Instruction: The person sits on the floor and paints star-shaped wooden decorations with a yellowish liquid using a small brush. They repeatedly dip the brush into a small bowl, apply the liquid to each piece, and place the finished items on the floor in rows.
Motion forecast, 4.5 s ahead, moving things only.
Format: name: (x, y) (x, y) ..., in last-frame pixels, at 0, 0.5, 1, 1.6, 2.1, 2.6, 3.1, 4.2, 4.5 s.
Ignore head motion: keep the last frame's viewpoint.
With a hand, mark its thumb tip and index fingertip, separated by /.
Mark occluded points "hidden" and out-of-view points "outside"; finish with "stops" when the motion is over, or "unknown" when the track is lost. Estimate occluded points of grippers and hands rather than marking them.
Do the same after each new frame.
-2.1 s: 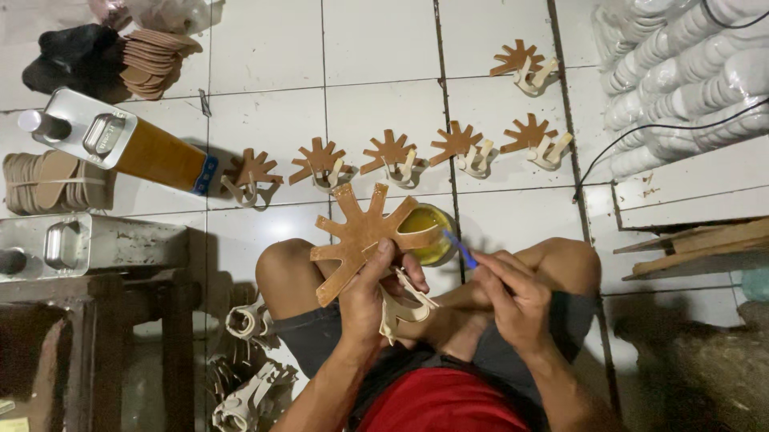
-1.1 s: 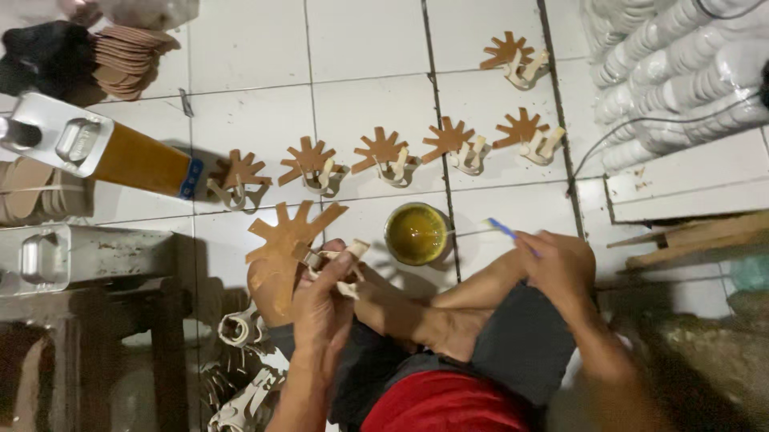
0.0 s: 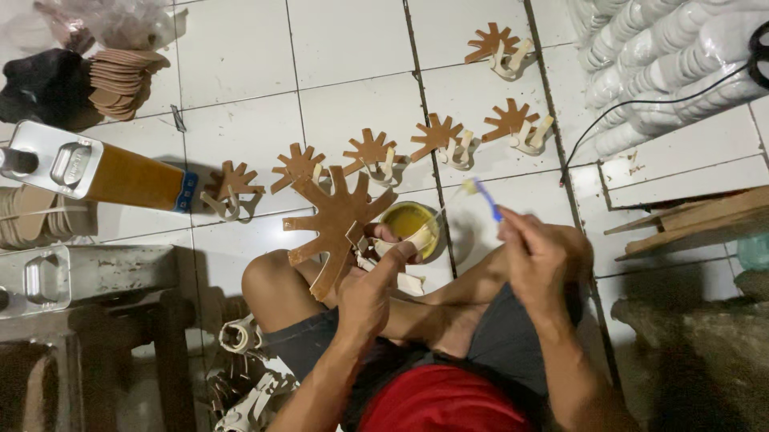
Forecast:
blue toothbrush: (488, 202) (583, 218) (574, 204) (558, 216) (553, 217) (553, 200) (472, 196) (368, 294) (395, 248)
brown star-shaped piece with cream straps: (342, 228) (394, 131) (419, 51) (419, 53) (429, 50) (425, 58) stops
brown star-shaped piece with cream straps: hidden hidden hidden hidden hidden hidden hidden (327, 303) (398, 312)
left hand: (399, 250)/(394, 246) (377, 129)/(389, 129) (411, 85)/(416, 83) (425, 70)/(413, 83) (430, 65)/(422, 78) (420, 109)/(412, 106) (159, 333)/(176, 336) (315, 320)/(298, 316) (312, 316)/(288, 287)
right hand: (507, 229)/(503, 213) (580, 238)/(580, 228) (577, 214)/(578, 207) (561, 235)/(561, 228) (556, 237)/(558, 230) (557, 220)/(560, 209) (483, 213)/(479, 206) (364, 306)/(361, 295) (397, 274)/(384, 265)

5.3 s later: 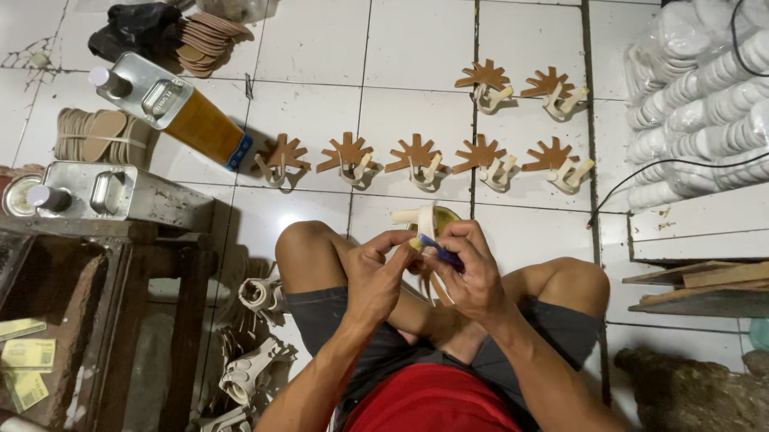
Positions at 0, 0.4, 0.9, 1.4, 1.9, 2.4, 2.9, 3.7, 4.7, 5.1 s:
blue toothbrush: (435, 250) (468, 248) (450, 247) (467, 229) (491, 223) (492, 237) (438, 231) (567, 221) (483, 236) (561, 207)
brown star-shaped piece with cream straps: (428, 246) (440, 257) (437, 280) (438, 249) (414, 242) (428, 253) (317, 260) (424, 255) (423, 293) (428, 245)
left hand: (414, 242)/(421, 239) (409, 245)/(415, 234) (413, 255)/(416, 246) (401, 257)/(387, 226) (388, 252)/(388, 232) (406, 275)/(415, 271) (331, 282)/(309, 256) (415, 265)/(416, 244) (430, 249)/(434, 228) (408, 270)/(411, 251)
right hand: (427, 261)/(433, 248) (438, 269)/(450, 238) (429, 267)/(447, 225) (441, 259)/(443, 244) (469, 244)/(464, 230) (455, 252)/(457, 244) (451, 240)/(449, 234) (575, 252)/(572, 232) (496, 260)/(491, 246) (557, 236)/(556, 216)

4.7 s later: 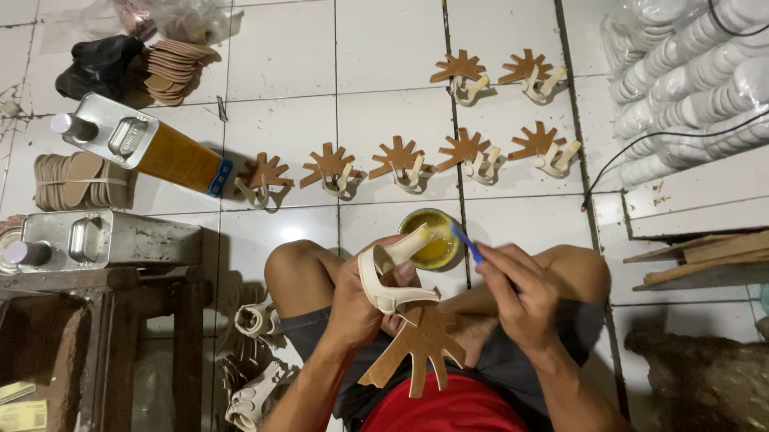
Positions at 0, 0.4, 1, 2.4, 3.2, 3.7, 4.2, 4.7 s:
blue toothbrush: (466, 242) (545, 201) (458, 243) (480, 235) (492, 235) (483, 253) (461, 262) (463, 272)
brown star-shaped piece with cream straps: (408, 312) (408, 261) (413, 305) (405, 306) (398, 296) (426, 299) (392, 299) (391, 303)
left hand: (409, 266)/(414, 241) (390, 290)/(392, 270) (412, 313)/(427, 278) (405, 321)/(416, 285) (402, 297)/(416, 287) (404, 305)/(415, 287) (407, 307)/(415, 289) (407, 315)/(422, 274)
right hand: (483, 266)/(476, 252) (544, 231)/(542, 211) (485, 261)/(473, 245) (508, 254)/(499, 241) (502, 268)/(493, 251) (467, 273)/(467, 268) (487, 275)/(475, 260) (487, 277)/(475, 260)

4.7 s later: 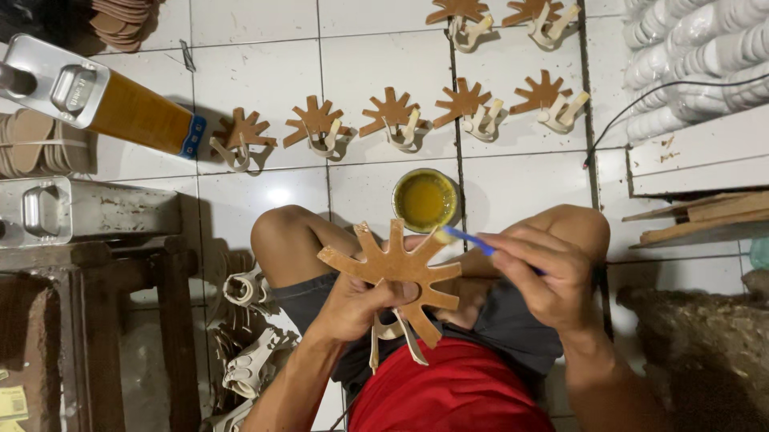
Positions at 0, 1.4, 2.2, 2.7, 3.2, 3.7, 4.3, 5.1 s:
blue toothbrush: (471, 241) (458, 214) (469, 227) (466, 232) (473, 226) (471, 233) (459, 235) (581, 179)
brown star-shaped piece with cream straps: (393, 276) (385, 242) (380, 240) (383, 241) (374, 225) (381, 224) (338, 222) (348, 146)
left hand: (411, 289)/(425, 243) (397, 246)/(404, 240) (387, 240)/(402, 219) (392, 242)/(396, 206) (388, 221)/(417, 225) (389, 215)/(419, 231) (400, 240)/(389, 226) (352, 147)/(361, 145)
right hand: (497, 246)/(484, 228) (487, 234)/(481, 215) (500, 247)/(490, 228) (500, 242)/(489, 226) (500, 245)/(493, 225) (501, 243)/(494, 229) (488, 253)/(479, 234) (584, 202)/(581, 192)

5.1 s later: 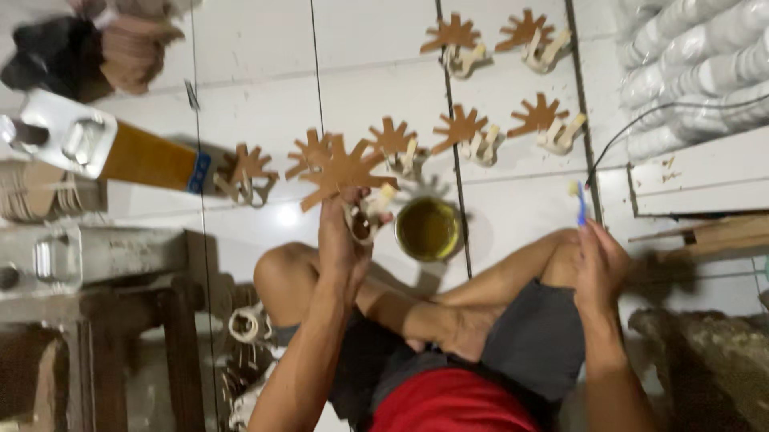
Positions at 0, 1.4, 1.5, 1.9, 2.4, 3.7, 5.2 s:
blue toothbrush: (580, 205) (589, 199) (588, 200) (539, 189) (472, 209) (433, 261) (530, 184)
brown star-shaped piece with cream straps: (346, 182) (380, 55) stops
brown star-shaped piece with cream straps: (244, 402) hidden hidden hidden outside (395, 305) (370, 317)
left hand: (349, 186)/(358, 183) (384, 74)/(390, 78) (383, 82)/(387, 84) (261, 227)/(262, 216) (241, 415)/(235, 402) (378, 310)/(374, 291) (331, 259)/(363, 254)
right hand: (585, 229)/(582, 218) (592, 222)/(590, 219) (591, 222)/(591, 218) (543, 209)/(543, 199) (480, 224)/(476, 215) (431, 279)/(426, 282) (551, 223)/(537, 202)

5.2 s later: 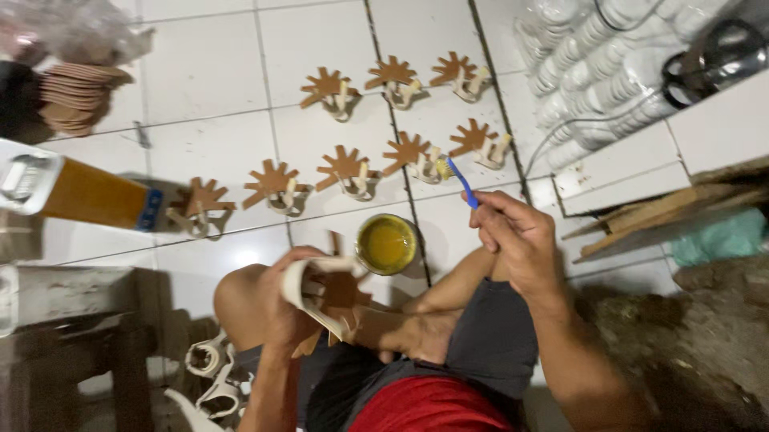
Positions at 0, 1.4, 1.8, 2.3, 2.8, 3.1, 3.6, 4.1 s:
blue toothbrush: (461, 182) (434, 201) (454, 200) (477, 224) (504, 242) (534, 244) (679, 345) outside
brown star-shaped piece with cream straps: (327, 294) (341, 281) (347, 282) (334, 265) (321, 228) (349, 204) (570, 209) (605, 313)
left hand: (290, 265)/(322, 260) (343, 233)/(347, 232) (348, 237)/(352, 237) (335, 220)/(340, 223) (335, 167)/(341, 171) (379, 146)/(385, 148) (636, 183)/(644, 187) (642, 310)/(666, 290)
right hand: (483, 214)/(470, 198) (456, 223)/(450, 207) (476, 217)/(461, 212) (496, 226)/(475, 231) (519, 239)/(502, 247) (553, 241)/(533, 241) (696, 357)/(669, 348) outside

